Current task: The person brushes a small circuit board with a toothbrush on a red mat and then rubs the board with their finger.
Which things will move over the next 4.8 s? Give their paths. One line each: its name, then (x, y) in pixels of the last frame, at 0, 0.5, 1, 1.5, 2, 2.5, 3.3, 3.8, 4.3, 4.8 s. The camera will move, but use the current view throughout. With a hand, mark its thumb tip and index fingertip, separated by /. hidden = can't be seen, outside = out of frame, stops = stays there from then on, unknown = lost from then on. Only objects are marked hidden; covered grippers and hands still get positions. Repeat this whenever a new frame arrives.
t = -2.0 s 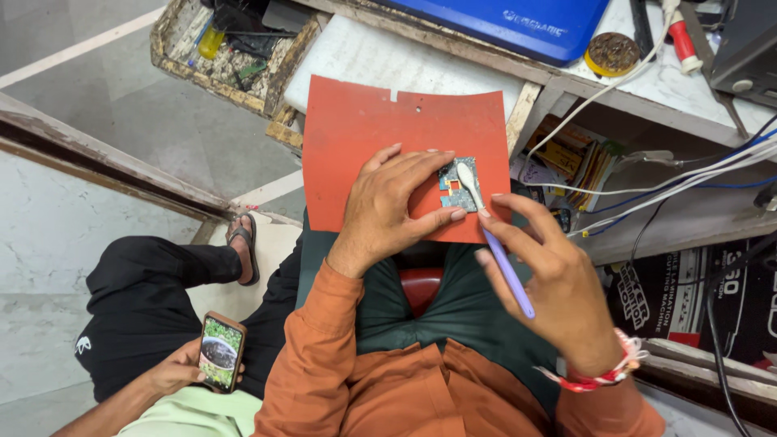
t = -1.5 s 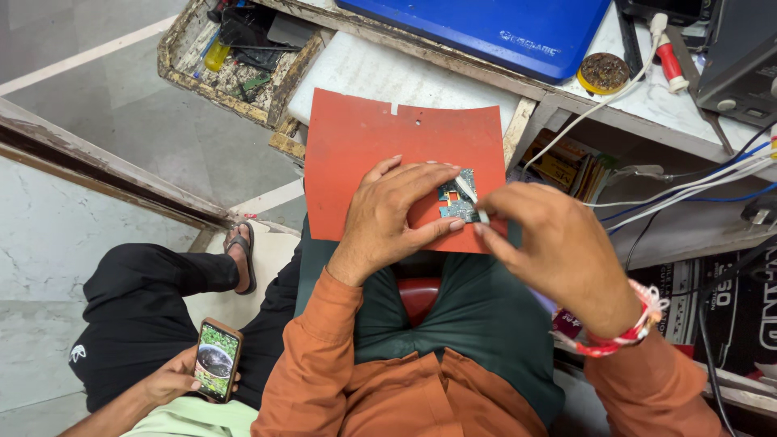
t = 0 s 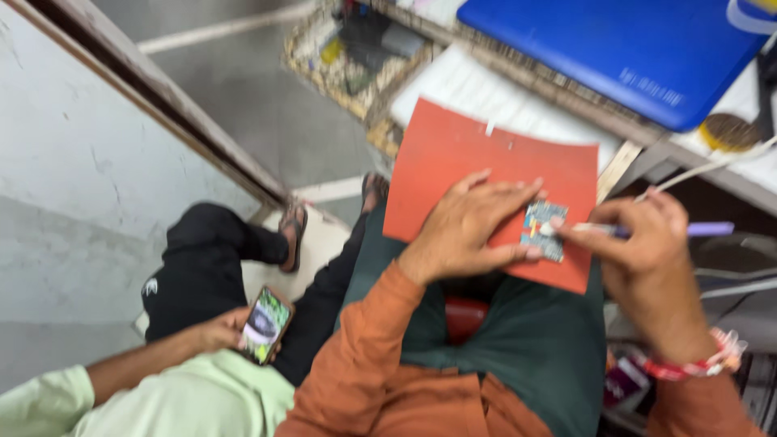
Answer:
purple and white toothbrush: (634, 229) (648, 227) (631, 248) (635, 239) (644, 221) (630, 225) (620, 227) (631, 257) (626, 269) (628, 274)
right hand: (595, 241)/(560, 226) (601, 240)/(565, 218) (583, 252)/(552, 229) (601, 253)/(557, 229) (597, 234)/(562, 212) (583, 223)/(553, 213) (576, 226)/(544, 212) (589, 257)/(558, 236) (586, 267)/(555, 238) (580, 275)/(541, 243)

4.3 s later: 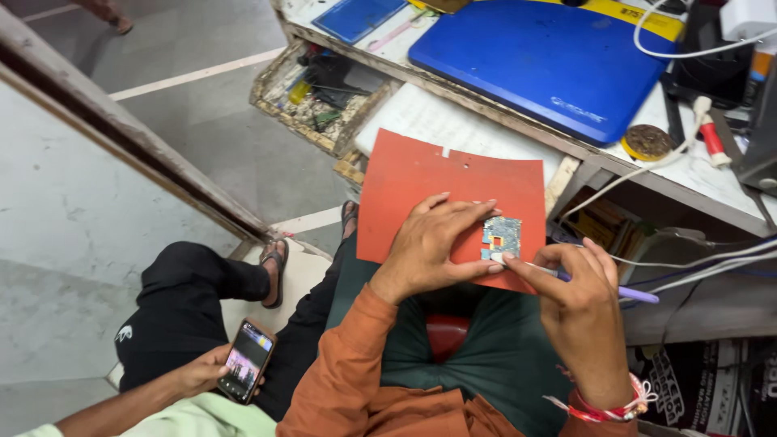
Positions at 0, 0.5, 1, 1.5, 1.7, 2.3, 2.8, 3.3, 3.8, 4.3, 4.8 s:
purple and white toothbrush: (573, 279) (575, 284) (582, 277) (580, 283) (590, 282) (592, 278) (591, 274) (581, 283) (573, 285) (576, 291) (588, 294)

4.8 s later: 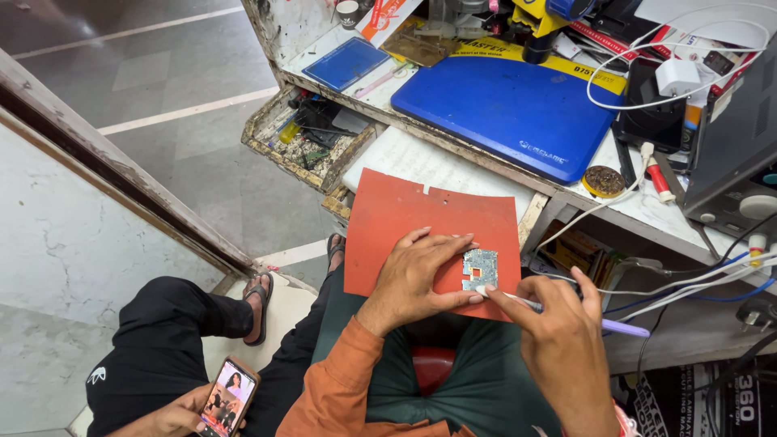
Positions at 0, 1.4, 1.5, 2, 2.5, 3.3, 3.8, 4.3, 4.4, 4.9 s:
purple and white toothbrush: (560, 312) (551, 302) (551, 301) (553, 296) (553, 279) (550, 294) (545, 288) (544, 277) (543, 279) (547, 282)
right hand: (524, 312)/(489, 287) (519, 301)/(486, 285) (512, 303)/(481, 285) (513, 299)/(489, 281) (517, 279)/(491, 268) (518, 288)/(487, 266) (514, 288)/(482, 268) (512, 277)/(482, 259) (512, 281)/(482, 261) (518, 286)/(486, 267)

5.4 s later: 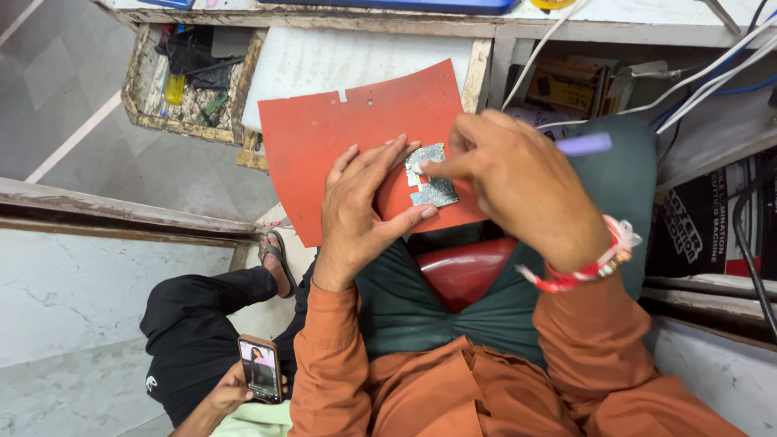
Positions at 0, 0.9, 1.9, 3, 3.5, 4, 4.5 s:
purple and white toothbrush: (511, 157) (508, 154) (502, 144) (496, 151) (498, 141) (498, 149) (498, 148)
right hand: (461, 178)/(426, 168) (476, 172)/(426, 168) (473, 166)/(425, 164) (468, 165)/(420, 165) (466, 155)/(418, 149) (471, 167)/(418, 164) (471, 167)/(416, 167)

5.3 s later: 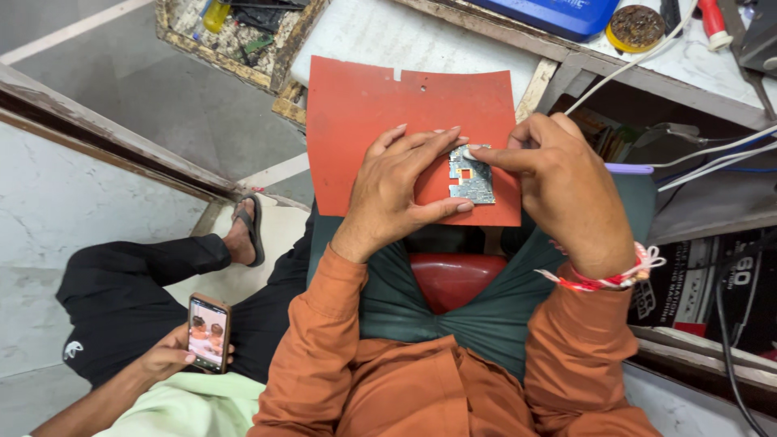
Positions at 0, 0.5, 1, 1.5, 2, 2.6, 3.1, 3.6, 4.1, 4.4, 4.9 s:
purple and white toothbrush: (556, 163) (548, 159) (543, 173) (540, 163) (555, 148) (555, 149) (548, 153) (539, 153) (555, 140) (553, 141) (538, 154)
right hand: (522, 171)/(477, 151) (519, 171)/(469, 151) (518, 191)/(465, 174) (507, 174)/(459, 161) (519, 159)/(477, 142) (528, 168)/(475, 150) (516, 172)/(468, 164) (504, 169)/(463, 165) (522, 159)/(474, 145) (517, 158)/(471, 145) (501, 180)/(466, 172)

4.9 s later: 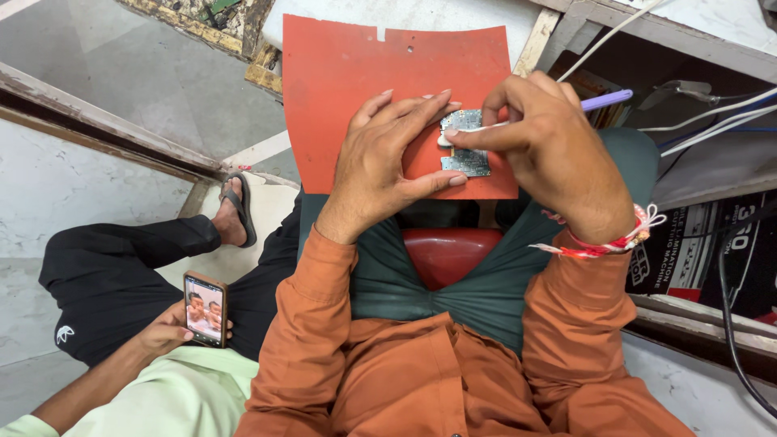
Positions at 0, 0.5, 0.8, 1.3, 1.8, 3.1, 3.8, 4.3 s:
purple and white toothbrush: (534, 119) (556, 112) (556, 123) (550, 122) (546, 146) (541, 181) (553, 172) (556, 167)
right hand: (496, 149)/(458, 141) (514, 126)/(470, 120) (521, 139)/(469, 124) (516, 133)/(469, 109) (521, 160)/(463, 144) (499, 159)/(469, 125) (523, 154)/(475, 112) (539, 168)/(482, 128)

